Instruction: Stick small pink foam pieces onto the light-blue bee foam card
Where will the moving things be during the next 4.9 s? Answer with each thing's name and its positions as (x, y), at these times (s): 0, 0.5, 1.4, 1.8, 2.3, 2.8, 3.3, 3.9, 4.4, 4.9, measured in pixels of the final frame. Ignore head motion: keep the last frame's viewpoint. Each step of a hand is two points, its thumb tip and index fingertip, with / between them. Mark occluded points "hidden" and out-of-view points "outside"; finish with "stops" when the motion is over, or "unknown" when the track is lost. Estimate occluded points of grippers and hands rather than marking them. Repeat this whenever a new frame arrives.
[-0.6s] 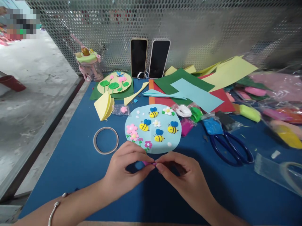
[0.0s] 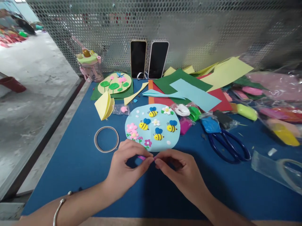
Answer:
tiny pink foam petal: (154, 159) (155, 159) (155, 160) (155, 160) (155, 159) (152, 156) (152, 156) (152, 158) (151, 159) (129, 134)
left hand: (152, 157)/(152, 158) (153, 159)/(154, 156) (152, 159)/(157, 157) (153, 159)/(155, 157) (153, 158)/(155, 157) (151, 156)/(151, 153) (151, 156)/(151, 153) (152, 158)/(152, 155) (152, 159)/(153, 157) (127, 132)/(133, 131)
right hand: (154, 160)/(154, 162) (155, 158)/(154, 160) (155, 158)/(153, 159) (155, 159)/(152, 159) (155, 157)/(154, 160) (160, 157)/(154, 152) (159, 158)/(153, 155) (158, 157)/(156, 157) (154, 159)/(154, 160) (145, 135)/(146, 139)

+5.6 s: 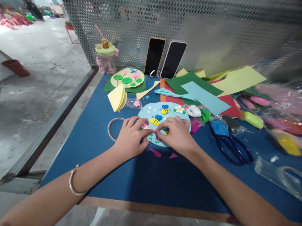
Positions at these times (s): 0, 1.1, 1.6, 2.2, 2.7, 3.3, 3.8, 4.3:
tiny pink foam petal: hidden hidden hidden hidden hidden (163, 145) (166, 147) (169, 151)
left hand: (144, 136)/(153, 133) (149, 136)/(154, 132) (149, 136)/(156, 132) (165, 151)/(168, 146) (166, 152)/(168, 150) (163, 143)/(164, 145) (160, 145)/(169, 142) (164, 153)/(171, 149)
right hand: (157, 130)/(157, 135) (171, 135)/(165, 133) (180, 153)/(173, 150) (176, 153)/(172, 152) (173, 155)/(171, 152) (177, 149)/(174, 152) (172, 151)/(170, 151) (170, 152)/(166, 151)

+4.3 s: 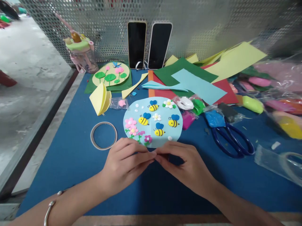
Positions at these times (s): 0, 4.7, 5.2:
left hand: (150, 158)/(157, 155) (132, 67)/(131, 59) (136, 66)/(134, 58)

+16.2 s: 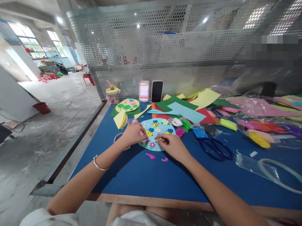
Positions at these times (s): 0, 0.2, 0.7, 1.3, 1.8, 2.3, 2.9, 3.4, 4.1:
small pink foam lump: (165, 160) (165, 160) (165, 160) (165, 160) (165, 160) (162, 151) (165, 146) (165, 150) (164, 146)
left hand: (148, 136)/(146, 137) (146, 136)/(145, 137) (147, 138)/(145, 138) (145, 133)/(147, 134) (143, 141)/(147, 141) (159, 151)/(160, 148) (148, 130)/(149, 132) (149, 135)/(151, 136) (162, 142)/(169, 142)
right hand: (158, 140)/(155, 141) (157, 140)/(154, 142) (158, 141)/(153, 142) (153, 145)/(147, 139) (163, 144)/(157, 142) (162, 149)/(161, 152) (163, 145)/(162, 148) (164, 151)/(161, 152) (164, 143)/(161, 146)

